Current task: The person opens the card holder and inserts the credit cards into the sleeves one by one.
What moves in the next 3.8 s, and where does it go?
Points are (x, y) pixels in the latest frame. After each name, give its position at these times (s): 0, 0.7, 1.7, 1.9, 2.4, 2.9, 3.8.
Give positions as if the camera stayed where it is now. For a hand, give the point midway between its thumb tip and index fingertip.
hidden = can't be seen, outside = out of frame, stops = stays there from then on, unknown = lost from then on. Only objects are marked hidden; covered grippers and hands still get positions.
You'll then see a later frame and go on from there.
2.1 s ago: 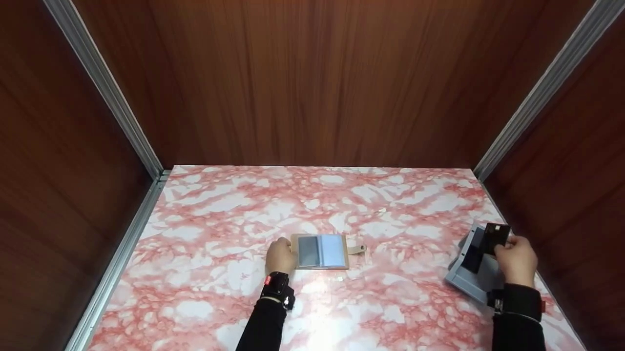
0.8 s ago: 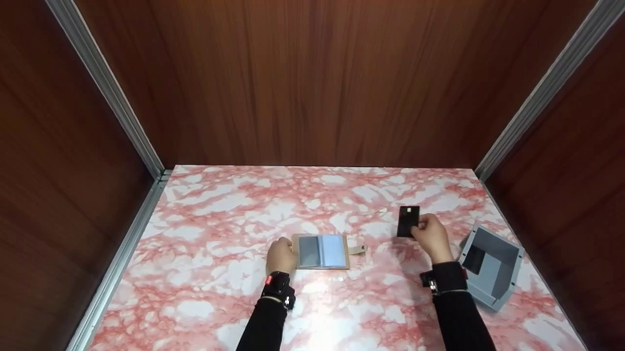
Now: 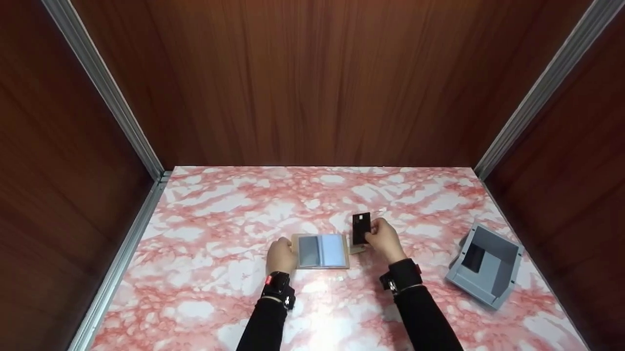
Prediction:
black credit card with chip: (361, 228) (337, 239) (327, 245) stops
right hand: (375, 229) (351, 238) (340, 245) stops

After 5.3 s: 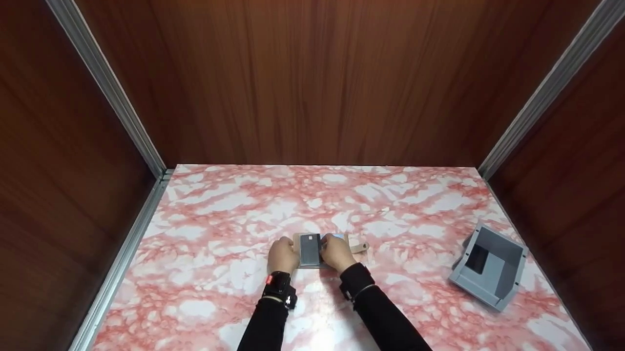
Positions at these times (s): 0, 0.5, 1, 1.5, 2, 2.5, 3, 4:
right hand: (328, 244) (325, 245) (333, 238) (343, 230) (345, 236) (346, 242) stops

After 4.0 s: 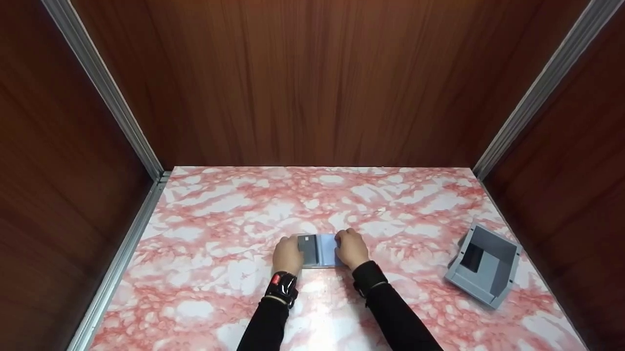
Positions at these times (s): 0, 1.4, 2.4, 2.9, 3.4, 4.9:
right hand: (342, 241) (415, 224) (491, 236) (494, 246) (483, 255) (480, 249)

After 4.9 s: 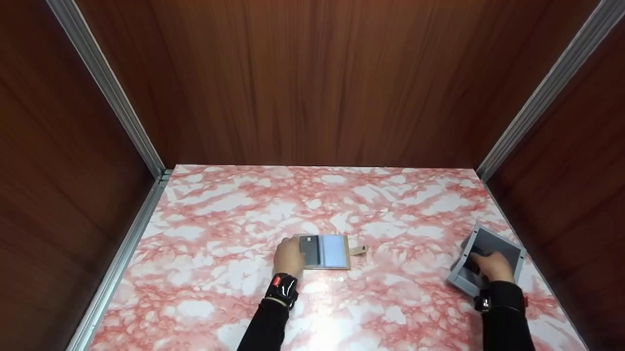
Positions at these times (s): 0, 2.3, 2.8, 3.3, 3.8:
black credit card with magnetic stripe: (474, 259) hidden (483, 251) (490, 244) (479, 232)

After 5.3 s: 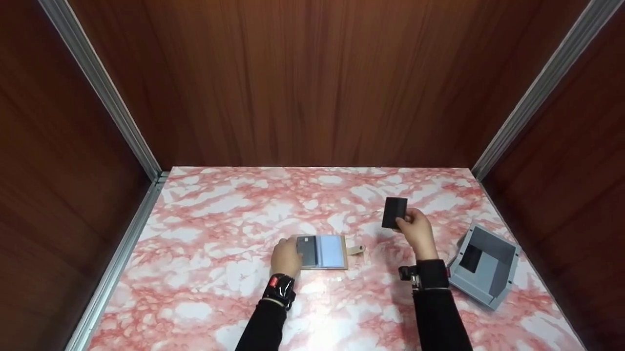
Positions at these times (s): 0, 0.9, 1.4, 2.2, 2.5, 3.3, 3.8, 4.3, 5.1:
black credit card with magnetic stripe: (394, 213) (358, 221) (344, 224) (329, 229) (325, 232) (319, 236) (319, 237) (317, 239) (311, 246)
left hand: (304, 244) (304, 243) (304, 243) (312, 229) (318, 225) (318, 228) (318, 228) (315, 230) (310, 237)
right hand: (404, 213) (367, 220) (355, 224) (341, 229) (337, 232) (330, 236) (332, 234) (343, 230) (347, 240)

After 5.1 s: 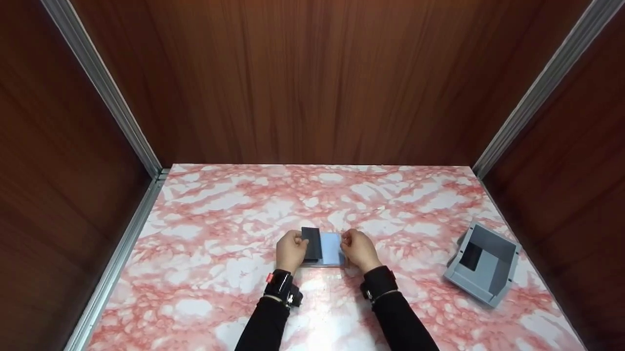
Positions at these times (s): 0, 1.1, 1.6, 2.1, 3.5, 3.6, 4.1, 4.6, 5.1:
black credit card with magnetic stripe: (311, 244) (312, 247) (314, 246) (316, 247) (326, 247) stops
left hand: (310, 234) (313, 237) (315, 238) (316, 238) (325, 244) (325, 245) (325, 245) (316, 240) (303, 241)

